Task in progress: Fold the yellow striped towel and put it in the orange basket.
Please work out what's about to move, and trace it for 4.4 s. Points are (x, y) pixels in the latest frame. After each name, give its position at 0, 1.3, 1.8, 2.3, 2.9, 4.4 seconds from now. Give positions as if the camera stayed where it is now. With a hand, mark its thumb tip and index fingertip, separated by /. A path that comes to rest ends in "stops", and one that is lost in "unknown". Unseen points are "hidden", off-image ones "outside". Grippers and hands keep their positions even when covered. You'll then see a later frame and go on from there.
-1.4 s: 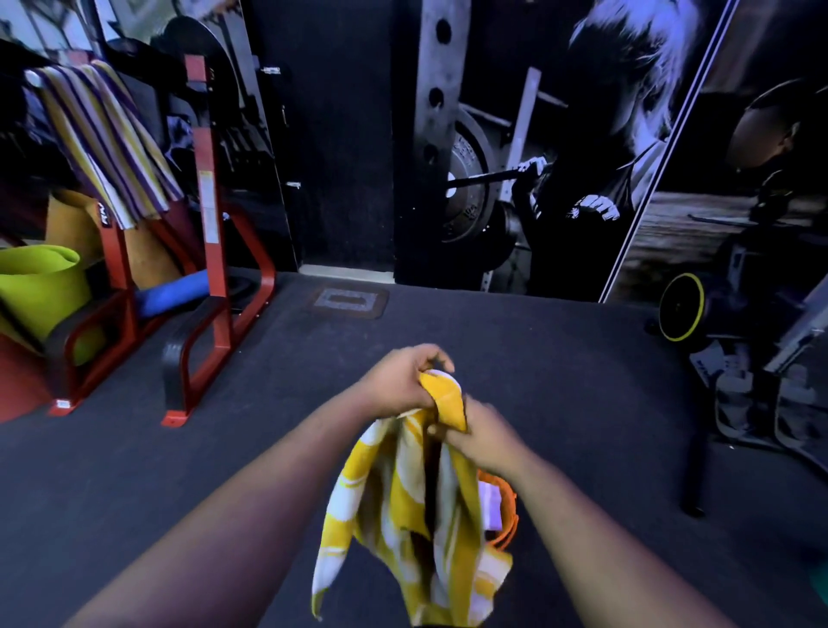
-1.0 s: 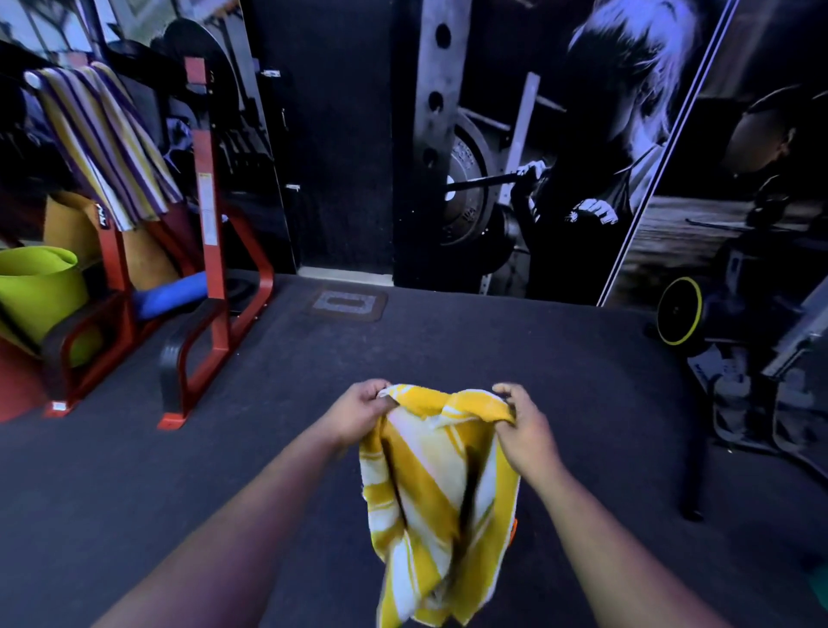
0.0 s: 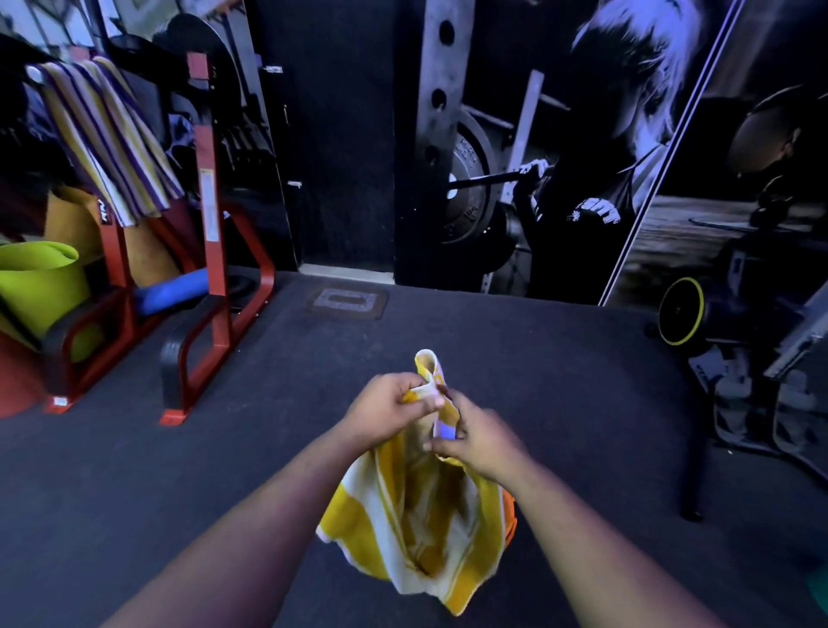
yellow and white striped towel: (420, 505) (437, 503) (427, 523) (431, 522) (433, 510) (451, 436)
left hand: (440, 404)/(427, 410) (430, 416)/(436, 416) (434, 425)/(433, 414) (437, 425)/(438, 421) (433, 401)/(442, 394) (437, 367)/(430, 341)
right hand: (428, 440)/(433, 399) (451, 415)/(447, 411) (438, 439)/(447, 414) (446, 423)/(451, 405) (442, 429)/(446, 420) (560, 312)/(579, 302)

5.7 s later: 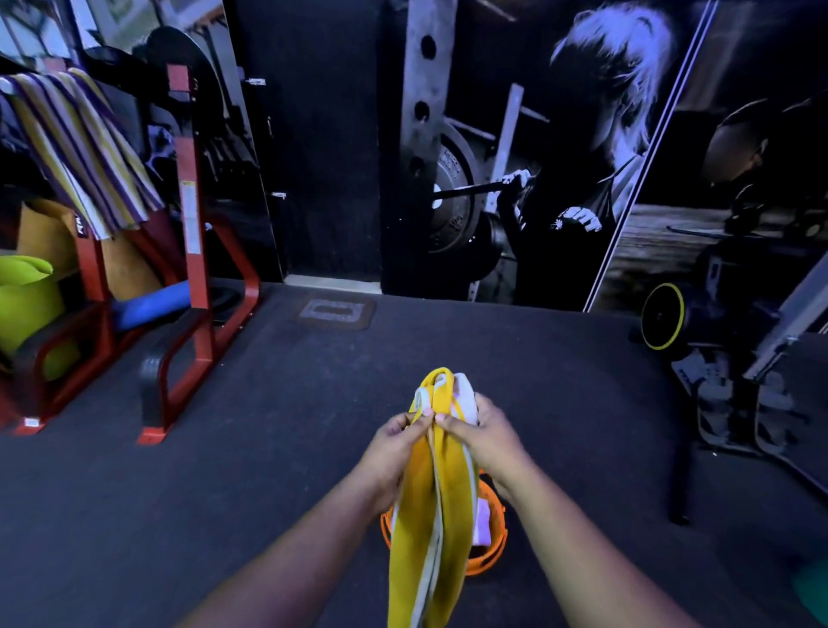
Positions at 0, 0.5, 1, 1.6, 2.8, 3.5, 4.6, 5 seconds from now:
yellow and white striped towel: (432, 499) (438, 496) (445, 494) (415, 471) (437, 464) (413, 447) (448, 477) (446, 475)
left hand: (436, 415)/(436, 428) (434, 437)/(437, 438) (379, 399)/(380, 408) (359, 368)/(367, 371) (368, 351)/(367, 363) (375, 352)/(367, 347) (377, 404)/(365, 377) (370, 412)/(369, 374)
right hand: (435, 417)/(443, 402) (438, 418)/(447, 402) (507, 413)/(510, 421) (491, 422)/(487, 415) (508, 397)/(500, 389) (538, 363)/(530, 372) (531, 408)/(532, 376) (529, 420)/(517, 386)

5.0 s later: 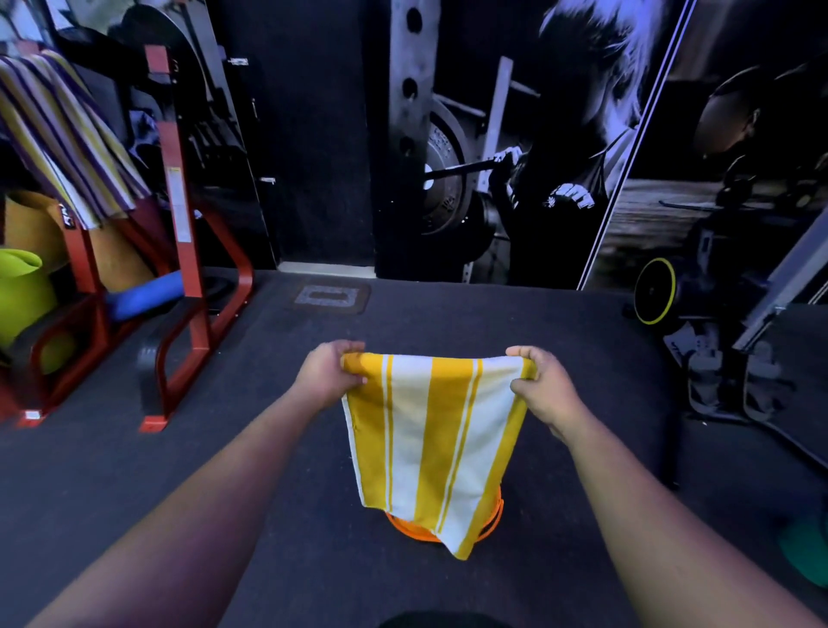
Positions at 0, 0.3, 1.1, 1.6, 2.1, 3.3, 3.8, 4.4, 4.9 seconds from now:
yellow and white striped towel: (437, 443) (437, 434) (443, 410) (428, 437) (450, 441) (462, 445) (451, 463) (443, 476) (444, 479)
left hand: (363, 386)/(361, 349) (370, 362)/(362, 354) (377, 370)/(375, 353) (372, 363)/(341, 356) (385, 420)/(390, 388) (415, 437)/(425, 433) unknown
right hand: (517, 388)/(505, 356) (525, 371)/(521, 360) (509, 343)/(512, 334) (499, 380)/(512, 353) (508, 436)/(506, 389) (506, 438)/(496, 432) unknown

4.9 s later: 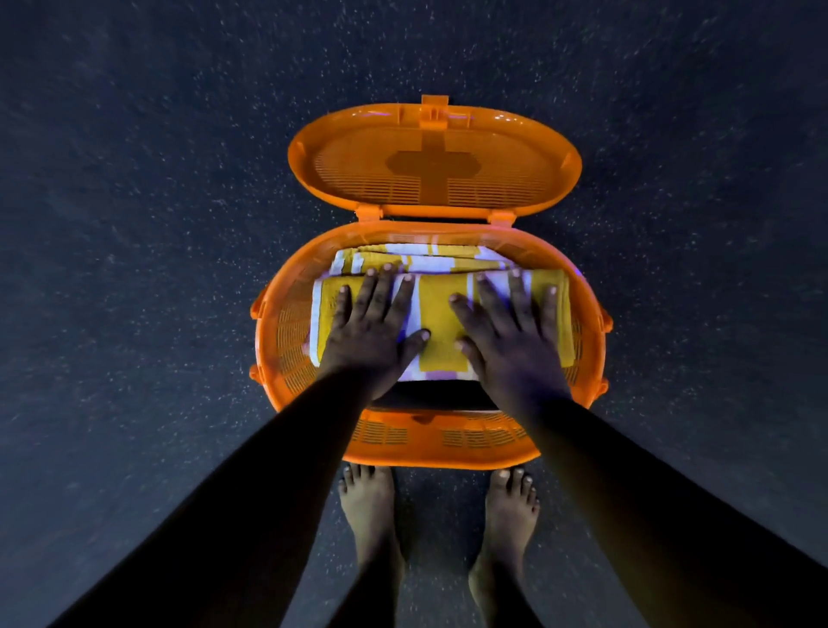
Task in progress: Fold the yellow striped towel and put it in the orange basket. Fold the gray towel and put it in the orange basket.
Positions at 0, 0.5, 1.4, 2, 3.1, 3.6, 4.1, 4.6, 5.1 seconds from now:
yellow and white striped towel: (437, 315) (437, 316) (393, 357) (393, 357) hidden hidden hidden hidden hidden
left hand: (424, 332)/(404, 276) (427, 336)/(408, 279) (411, 491)/(341, 359) unknown
right hand: (468, 342)/(468, 295) (453, 348)/(463, 295) (498, 440)/(542, 347) unknown

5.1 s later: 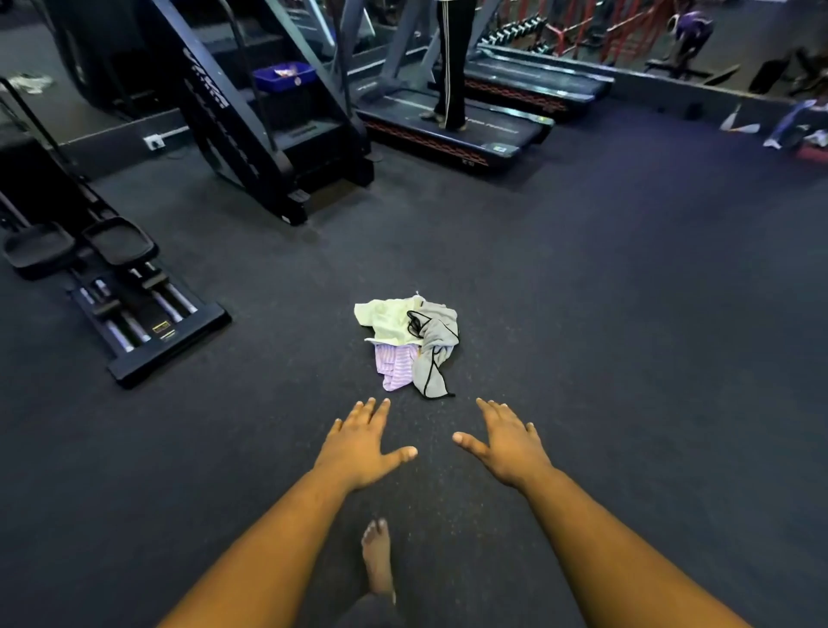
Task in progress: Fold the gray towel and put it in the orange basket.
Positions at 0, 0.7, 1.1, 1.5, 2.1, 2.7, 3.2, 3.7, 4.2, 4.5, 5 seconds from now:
gray towel with black trim: (435, 341) (435, 341) (435, 341) (435, 341) (435, 335) (435, 339) (428, 312) (413, 264) (379, 287) (340, 359) outside
left hand: (417, 448)/(384, 396) (404, 313)/(392, 294) (414, 319)/(400, 309) (414, 336)/(402, 332) (411, 339)/(400, 341) (409, 349)/(399, 341) (407, 321)/(396, 316) (383, 278)/(358, 274) (364, 298)/(317, 303) (331, 378)/(268, 407) outside
right hand: (454, 432)/(481, 397) (437, 301)/(455, 299) (435, 303)/(446, 313) (433, 339)/(440, 338) (441, 339)/(442, 342) (438, 339)/(440, 336) (434, 321)/(437, 319) (410, 266)/(415, 265) (347, 260)/(357, 250) (298, 336)/(310, 326) outside

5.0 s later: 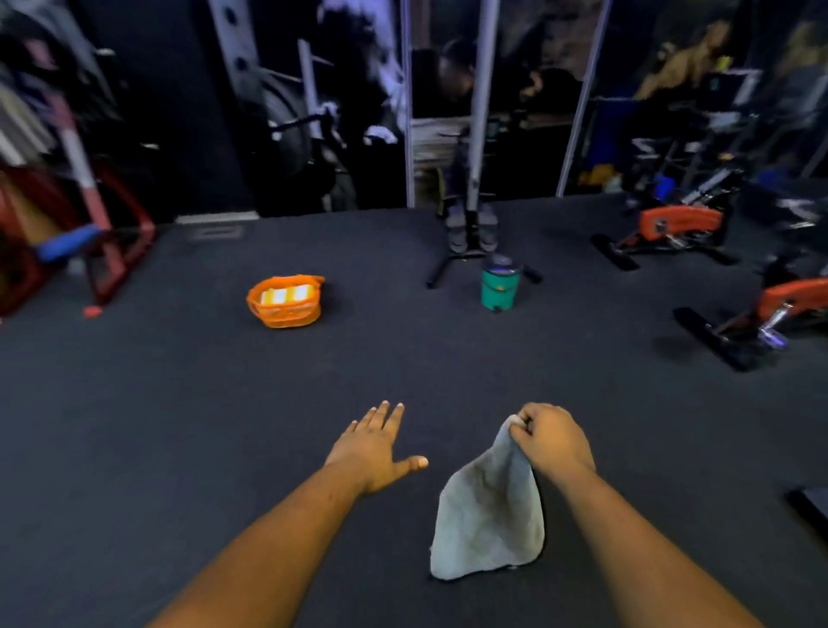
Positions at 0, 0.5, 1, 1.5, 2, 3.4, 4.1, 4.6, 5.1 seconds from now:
gray towel with black trim: (489, 511) (376, 390) (307, 323) (265, 270) (258, 235) (228, 180) (238, 178) (240, 179) (236, 191)
left hand: (426, 455)/(400, 397) (319, 350)/(286, 327) (268, 289)/(241, 278) (228, 239)/(210, 226) (225, 204)/(212, 200) (232, 166)/(231, 168) (234, 147)/(236, 149) (227, 139)/(228, 147) (188, 140)/(190, 140)
right hand: (517, 423)/(531, 437) (376, 314)/(387, 320) (303, 258)/(311, 262) (264, 209)/(271, 212) (253, 194)/(258, 196) (249, 146)/(246, 141) (247, 148)/(242, 141) (261, 155)/(258, 156) (276, 177)/(280, 180)

